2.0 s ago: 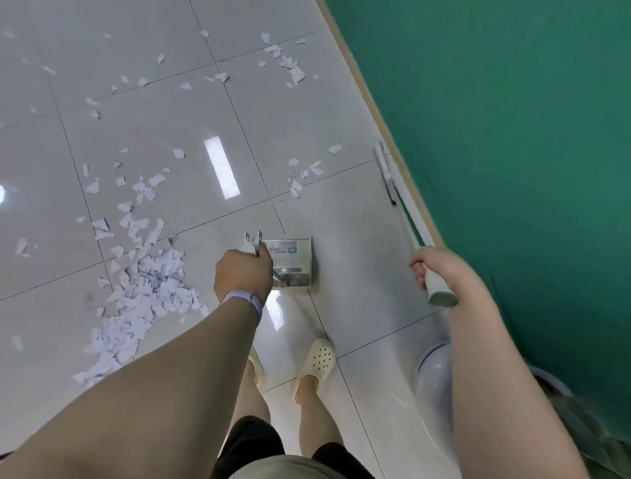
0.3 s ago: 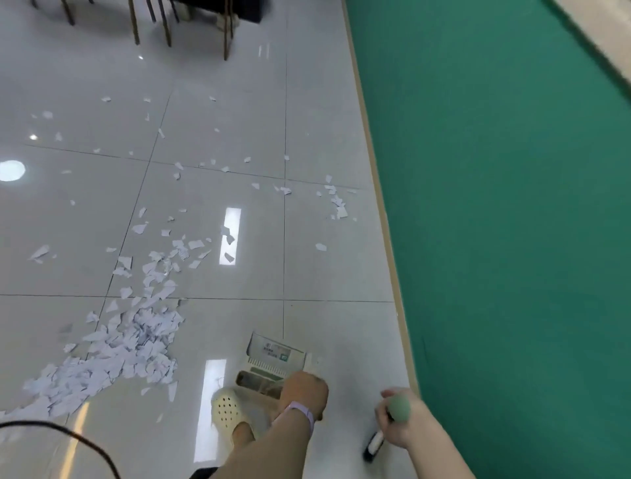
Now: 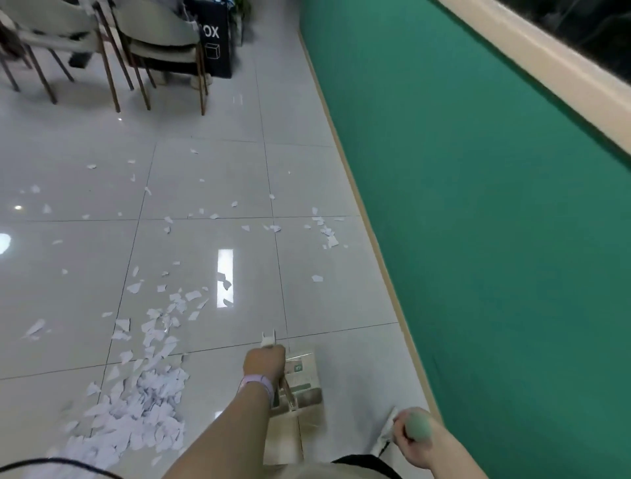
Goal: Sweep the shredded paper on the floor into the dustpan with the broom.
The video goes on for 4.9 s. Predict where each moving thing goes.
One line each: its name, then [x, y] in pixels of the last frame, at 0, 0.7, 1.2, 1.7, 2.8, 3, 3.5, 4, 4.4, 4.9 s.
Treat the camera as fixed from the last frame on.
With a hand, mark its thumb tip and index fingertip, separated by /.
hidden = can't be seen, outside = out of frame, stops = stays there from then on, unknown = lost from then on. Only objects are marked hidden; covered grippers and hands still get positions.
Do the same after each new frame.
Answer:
white and green broom: [390, 433] [362, 263] [349, 224] [423, 213] [349, 150] [365, 142] [354, 146] [326, 108] [353, 96] [326, 112]
long-handled white dustpan: [296, 381] [304, 273] [321, 248] [357, 225] [340, 171] [334, 158] [322, 148] [328, 139] [325, 121] [316, 123]
left hand: [281, 354]/[281, 363] [288, 271]/[290, 283] [312, 254]/[317, 261] [357, 248]/[362, 262] [332, 165]/[334, 175] [325, 153]/[330, 158] [312, 152]/[318, 153] [319, 138]/[325, 139] [317, 124]/[324, 127] [317, 134]/[327, 136]
right hand: [399, 428]/[400, 418] [363, 298]/[359, 298] [379, 247]/[379, 245] [427, 234]/[427, 231] [379, 165]/[378, 165] [385, 161]/[384, 160] [367, 155]/[362, 162] [354, 117]/[354, 114] [363, 110]/[366, 105] [342, 124]/[342, 123]

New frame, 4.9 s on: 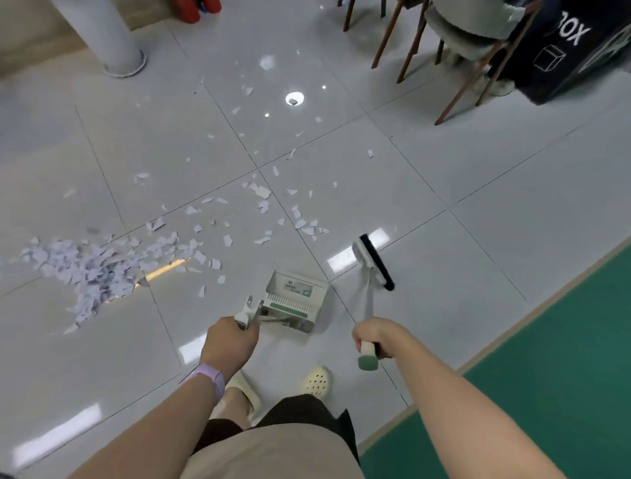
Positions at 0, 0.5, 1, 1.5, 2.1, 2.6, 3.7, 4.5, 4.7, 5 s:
white and green broom: [370, 298] [169, 304] outside outside outside outside outside outside outside outside
long-handled white dustpan: [292, 301] [121, 368] outside outside outside outside outside outside outside outside
pile of shredded white paper: [104, 269] [104, 269] [104, 269] [104, 269] outside [205, 177] stops
left hand: [256, 317]/[244, 342] [86, 391]/[87, 408] outside outside outside outside outside outside outside outside
right hand: [363, 343]/[359, 343] [167, 343]/[181, 349] outside outside [6, 231]/[4, 232] outside outside outside outside outside

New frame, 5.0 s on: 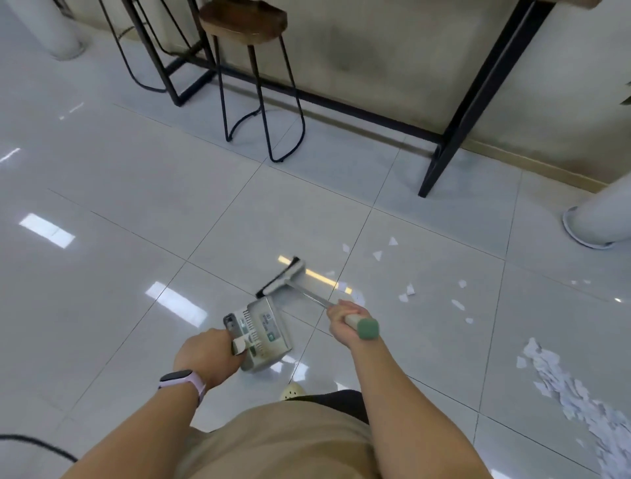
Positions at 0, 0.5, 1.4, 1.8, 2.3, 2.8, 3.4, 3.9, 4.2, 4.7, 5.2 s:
white and green broom: [312, 295] [423, 336] [368, 211] [487, 242] [542, 221] [488, 175] [603, 268] outside outside outside outside
long-handled white dustpan: [260, 334] [273, 318] [346, 219] [395, 201] [457, 177] [453, 153] [511, 174] [626, 187] outside [616, 132] outside
pile of shredded white paper: [587, 410] [587, 410] [587, 410] [587, 410] [587, 410] [587, 410] outside outside outside stops
left hand: [245, 346]/[228, 352] [257, 298]/[247, 307] [318, 215]/[308, 226] [372, 195]/[359, 202] [430, 154]/[415, 155] [448, 140]/[432, 138] [514, 167]/[501, 164] [608, 180]/[586, 181] outside/[612, 150] [619, 116]/[596, 114] outside
right hand: [345, 304]/[347, 304] [406, 355]/[413, 358] [373, 232]/[371, 231] [486, 264]/[494, 262] [504, 227]/[515, 221] [471, 191]/[473, 193] [586, 277]/[589, 280] outside outside outside outside

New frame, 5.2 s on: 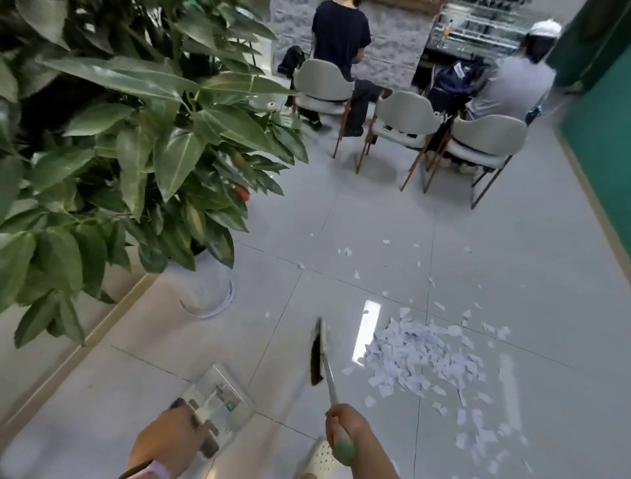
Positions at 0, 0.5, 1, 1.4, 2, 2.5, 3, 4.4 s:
white and green broom: [329, 381] [421, 359] [350, 326] [262, 325] [341, 319] [409, 275] [335, 224] [385, 163]
long-handled white dustpan: [217, 407] [343, 345] [313, 353] [234, 355] [244, 325] [342, 271] [328, 251] [332, 188]
pile of shredded white paper: [419, 356] [437, 350] stops
left hand: [215, 407]/[202, 421] [327, 361]/[311, 373] [297, 351]/[286, 363] [214, 354]/[204, 374] [245, 327]/[236, 334] [328, 275]/[318, 287] [313, 254]/[307, 270] [314, 184]/[307, 194]
right hand: [327, 423]/[329, 420] [411, 397]/[415, 395] [353, 365]/[362, 363] [270, 355]/[273, 350] [341, 340]/[348, 345] [395, 291]/[396, 293] [344, 238]/[347, 239] [378, 171]/[380, 166]

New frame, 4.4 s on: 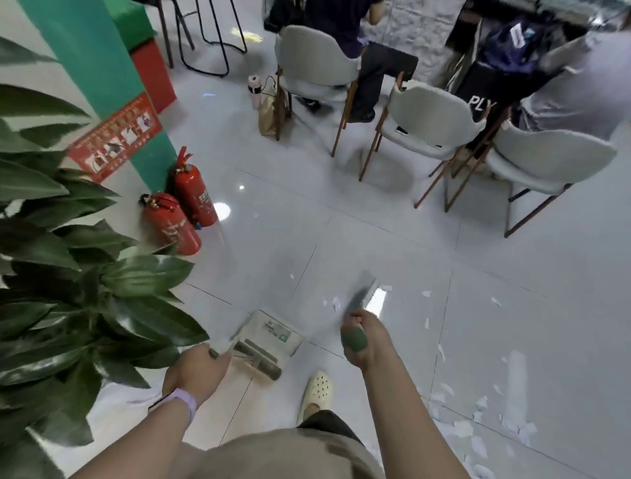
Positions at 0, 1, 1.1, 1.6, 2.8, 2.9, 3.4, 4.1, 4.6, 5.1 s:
white and green broom: [366, 306] [249, 163] [244, 160] [250, 172] [395, 320] [388, 307] [360, 237] [441, 267] [445, 212] [504, 263]
long-handled white dustpan: [266, 345] [237, 192] [232, 189] [215, 195] [304, 254] [304, 258] [310, 229] [373, 206] [403, 195] [437, 200]
left hand: [232, 345]/[216, 368] [215, 207]/[214, 221] [214, 203]/[211, 216] [188, 200]/[184, 211] [293, 265]/[280, 275] [292, 265]/[279, 276] [294, 233]/[285, 247] [363, 202]/[352, 205] [386, 194]/[376, 198] [435, 203]/[425, 207]
right hand: [351, 317]/[355, 316] [249, 183]/[255, 186] [238, 172]/[249, 180] [252, 187]/[262, 196] [371, 349]/[381, 349] [371, 336]/[383, 337] [355, 265]/[360, 268] [422, 280]/[425, 289] [442, 233]/[435, 235] [509, 274]/[503, 276]

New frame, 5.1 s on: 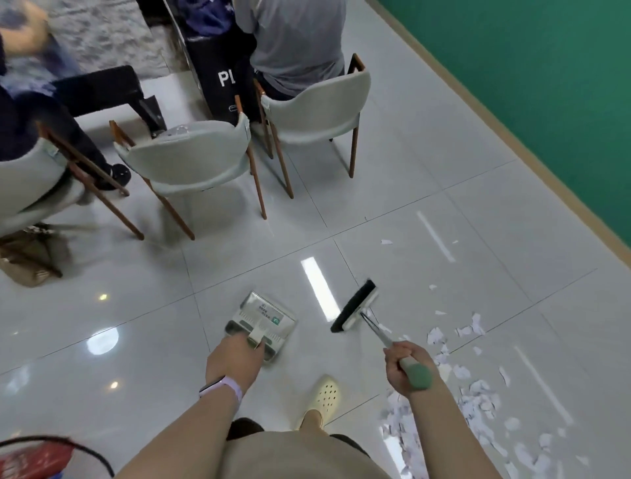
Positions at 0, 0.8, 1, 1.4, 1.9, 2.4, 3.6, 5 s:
white and green broom: [377, 331] [266, 204] [252, 190] [258, 157] [283, 170] [319, 225] [363, 275] [422, 247]
long-handled white dustpan: [261, 326] [243, 253] [222, 242] [206, 218] [233, 211] [234, 204] [238, 243] [368, 170]
left hand: [262, 335]/[256, 349] [222, 254]/[212, 268] [202, 244]/[193, 260] [197, 226]/[190, 241] [216, 225]/[210, 242] [221, 210]/[212, 222] [224, 250]/[221, 265] [348, 171]/[334, 175]
right hand: [389, 347]/[386, 345] [280, 232]/[285, 225] [264, 206]/[268, 199] [260, 182]/[255, 180] [300, 197]/[298, 202] [345, 247]/[350, 256] [351, 298]/[360, 298] [399, 256]/[402, 274]

